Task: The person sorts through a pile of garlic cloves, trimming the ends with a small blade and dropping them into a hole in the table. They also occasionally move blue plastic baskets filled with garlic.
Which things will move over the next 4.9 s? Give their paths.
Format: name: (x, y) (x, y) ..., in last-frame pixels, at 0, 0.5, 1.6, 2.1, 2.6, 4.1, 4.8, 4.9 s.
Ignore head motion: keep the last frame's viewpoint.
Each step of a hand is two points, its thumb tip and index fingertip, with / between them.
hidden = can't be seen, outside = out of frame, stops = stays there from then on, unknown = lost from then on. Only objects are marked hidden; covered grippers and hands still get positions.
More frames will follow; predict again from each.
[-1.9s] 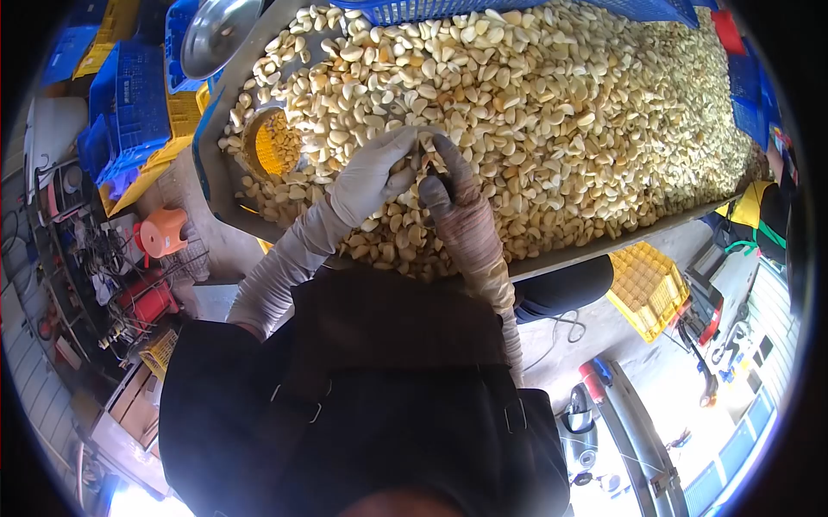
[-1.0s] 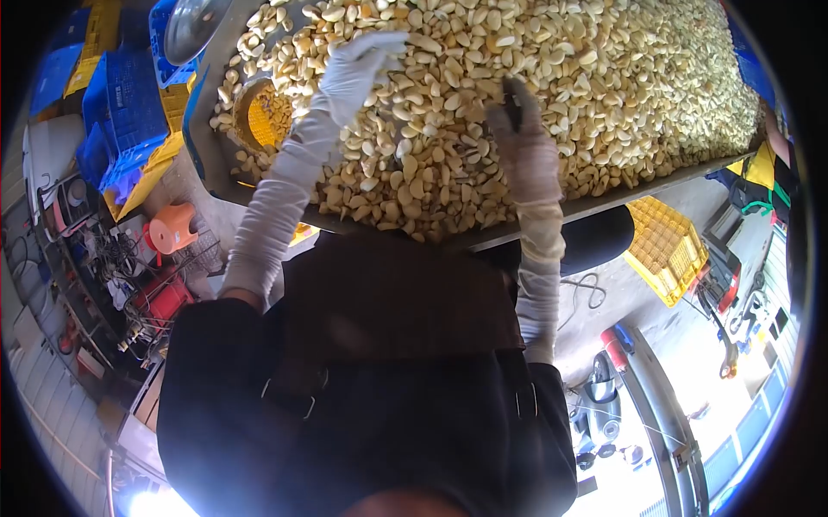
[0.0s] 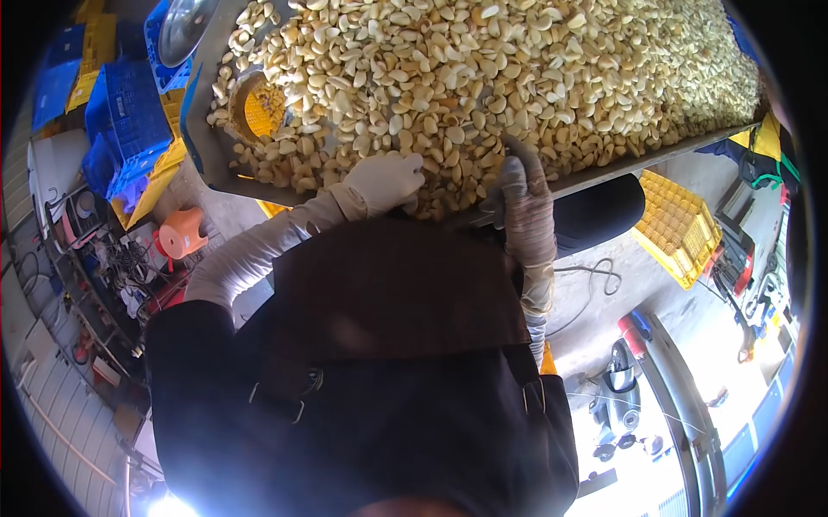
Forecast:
small black trimming blade: (507, 158) (462, 153) (586, 162) (512, 153) (533, 177) (514, 156) (512, 127) (503, 122)
handful of garlic cloves: hidden (438, 153) hidden (497, 123) hidden hidden hidden hidden
left hand: (414, 193)/(417, 182) (433, 132)/(451, 138) (538, 65)/(554, 66) (495, 109)/(505, 126) (388, 196)/(366, 181) (414, 176)/(398, 172) (416, 138)/(428, 138) (425, 113)/(417, 100)
right hand: (509, 161)/(509, 142) (465, 169)/(459, 142) (584, 171)/(576, 154) (522, 162)/(528, 123) (526, 185)/(539, 161) (516, 167)/(499, 122) (514, 145)/(492, 117) (507, 134)/(487, 110)

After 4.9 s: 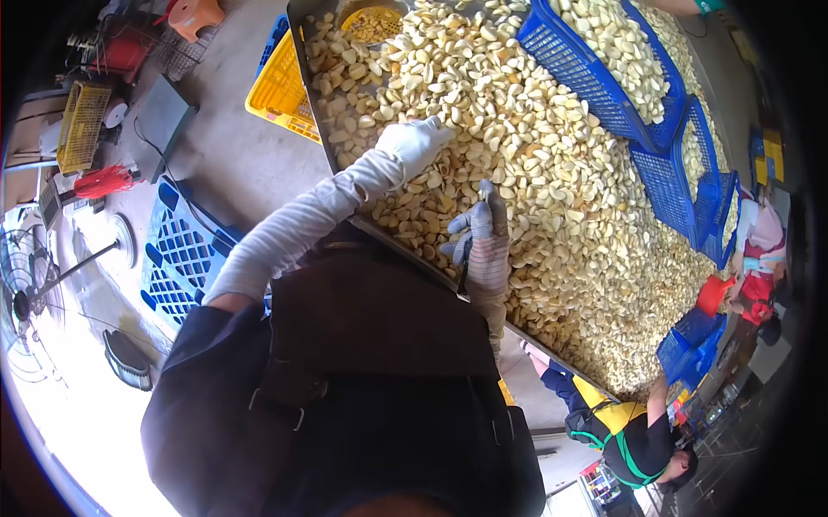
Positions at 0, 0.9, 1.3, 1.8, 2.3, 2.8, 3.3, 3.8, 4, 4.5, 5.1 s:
small black trimming blade: (483, 202) (451, 165) (443, 168) (457, 136) (431, 79) (444, 96) (483, 151) (496, 136) (504, 165) (441, 105) (395, 92)
handful of garlic cloves: hidden (436, 145) (429, 145) (387, 86) (415, 56) (425, 73) (463, 80) hidden hidden hidden hidden
left hand: (443, 148)/(448, 138) (434, 146)/(435, 140) (432, 156)/(427, 154) (386, 72)/(404, 81) (414, 64)/(419, 61) (420, 77)/(440, 61) (449, 66)/(480, 74) (684, 76)/(686, 85) (508, 21)/(505, 19) (354, 54)/(361, 43) (347, 53)/(358, 67)
right hand: (479, 207)/(480, 188) (444, 174)/(452, 153) (423, 183)/(443, 148) (455, 133)/(460, 127) (426, 86)/(441, 70) (433, 100)/(452, 67) (504, 104)/(515, 92) (485, 132)/(493, 126) (490, 171)/(507, 153) (434, 104)/(444, 97) (376, 101)/(394, 89)

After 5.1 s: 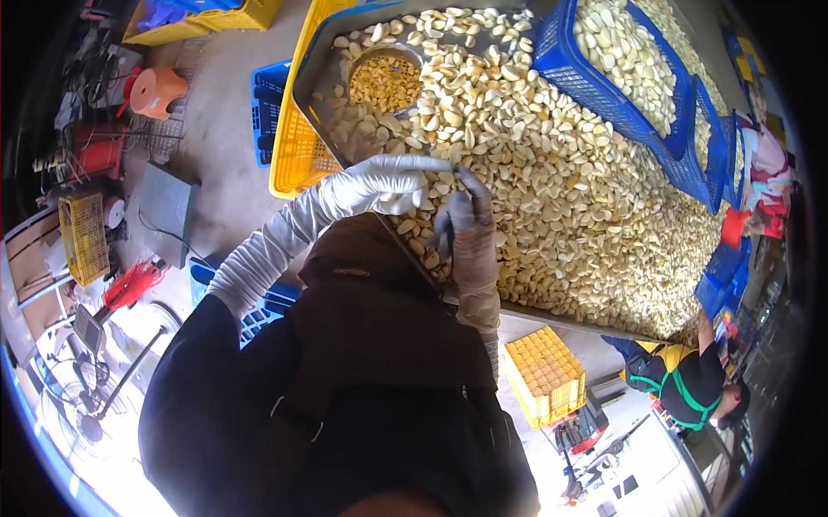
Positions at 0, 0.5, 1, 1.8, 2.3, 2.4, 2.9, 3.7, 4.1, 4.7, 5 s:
small black trimming blade: (461, 187) (514, 196) (519, 178) (546, 186) (554, 201) (549, 206) (554, 189) (554, 206) (537, 198) (576, 206) (576, 213)
handful of garlic cloves: (440, 178) hidden hidden (532, 173) (539, 182) (532, 201) (527, 199) (520, 197) hidden hidden hidden
left hand: (419, 178)/(430, 185) (463, 179)/(483, 169) (472, 123)/(481, 113) (532, 171)/(535, 159) (539, 187)/(541, 168) (540, 200)/(541, 183) (500, 121)/(488, 109) (520, 205)/(529, 190) (662, 79)/(670, 64) (517, 137)/(517, 128) (534, 152)/(532, 143)
right hand: (449, 206)/(455, 180) (497, 202)/(514, 179) (513, 191)/(516, 172) (543, 204)/(548, 170) (544, 213)/(540, 184) (553, 221)/(544, 187) (557, 198)/(547, 176) (548, 214)/(551, 180) (535, 209)/(538, 188) (581, 213)/(570, 199) (581, 219)/(568, 204)

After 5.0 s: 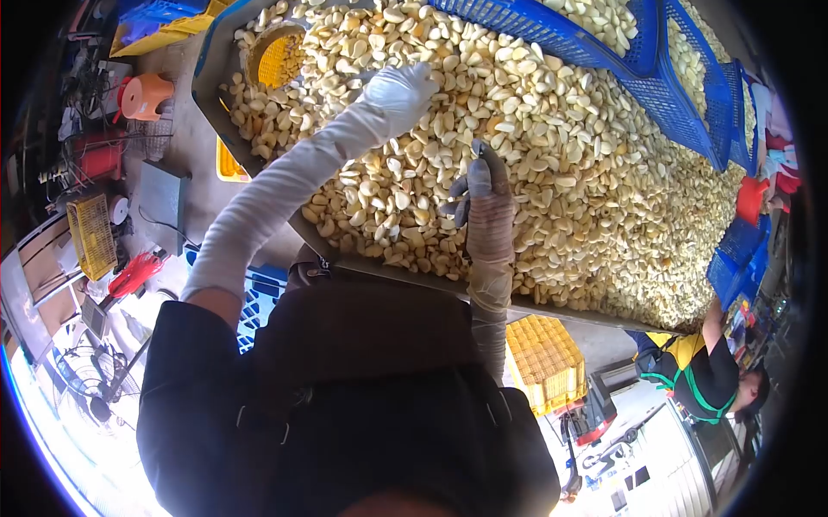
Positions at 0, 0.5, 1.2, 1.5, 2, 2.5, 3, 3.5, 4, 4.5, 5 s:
small black trimming blade: (480, 156) (481, 168) (502, 199) (486, 204) (496, 193) (460, 207) (475, 201) (455, 196) (484, 186) (459, 214) (460, 228)
handful of garlic cloves: hidden (420, 122) hidden hidden hidden (443, 203) (419, 130) (433, 180) (439, 204) (442, 208) (446, 210)
left hand: (430, 93)/(430, 84) (413, 113)/(425, 109) (504, 134)/(473, 125) (394, 189)/(428, 183) (462, 120)/(468, 107) (447, 194)/(454, 178) (430, 136)/(418, 128) (432, 163)/(435, 162) (437, 187)/(445, 185) (441, 197)/(442, 190) (444, 214)/(438, 207)
right hand: (478, 162)/(474, 147) (472, 181)/(478, 152) (496, 216)/(511, 188) (471, 215)/(484, 198) (473, 220)/(477, 191) (457, 232)/(448, 202) (473, 218)/(476, 192) (454, 216)/(463, 181) (478, 198)/(481, 181) (456, 230)/(462, 197) (482, 225)/(459, 203)

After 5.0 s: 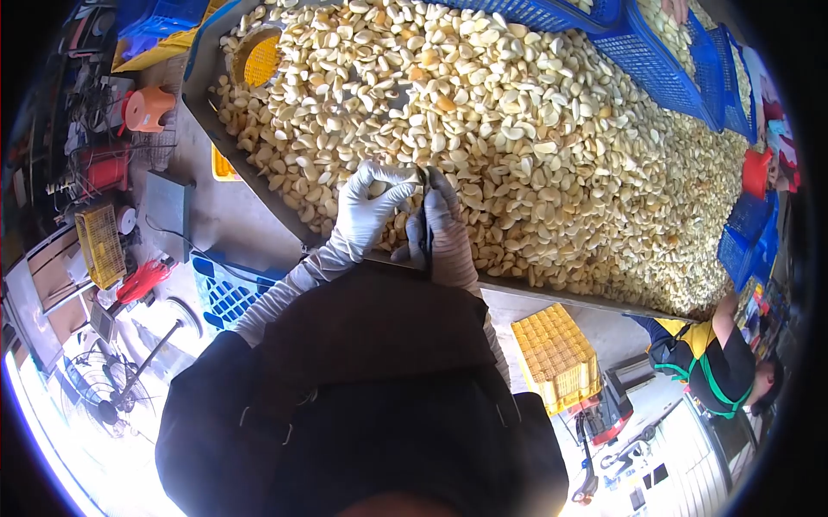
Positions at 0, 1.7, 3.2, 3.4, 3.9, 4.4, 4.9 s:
small black trimming blade: (426, 196) hidden (485, 198) (469, 193) (461, 188) (481, 156) (436, 148)
handful of garlic cloves: hidden hidden (440, 146) (431, 155) (429, 197) (428, 87) (421, 126)

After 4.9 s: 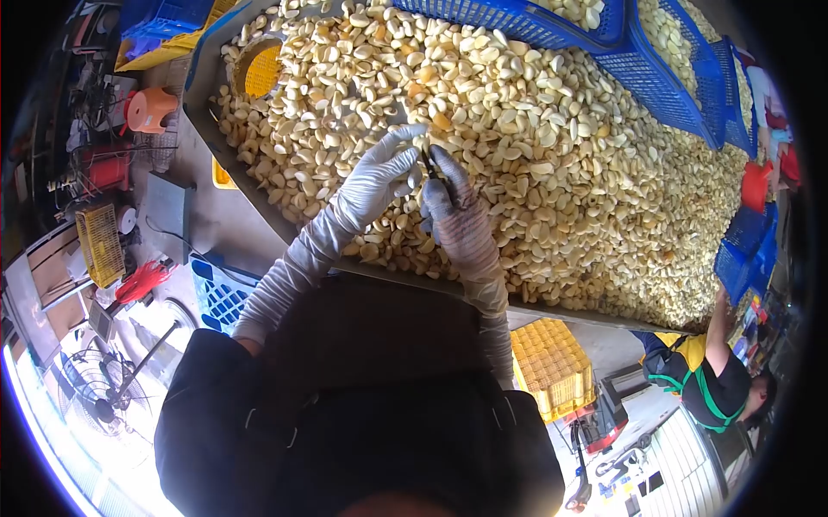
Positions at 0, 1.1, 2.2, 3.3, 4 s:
small black trimming blade: (432, 169) (487, 176) (474, 167) (383, 189) (385, 93)
handful of garlic cloves: (418, 147) (455, 114) hidden hidden hidden
handful of garlic cloves: hidden hidden hidden (368, 176) (358, 14)
left hand: (414, 148)/(429, 141) (465, 124)/(454, 111) outside (367, 187)/(379, 163) (368, 13)/(361, 15)
right hand: (423, 194)/(427, 162) (487, 185)/(481, 165) (464, 181)/(473, 158) (378, 201)/(377, 159) (373, 91)/(390, 81)

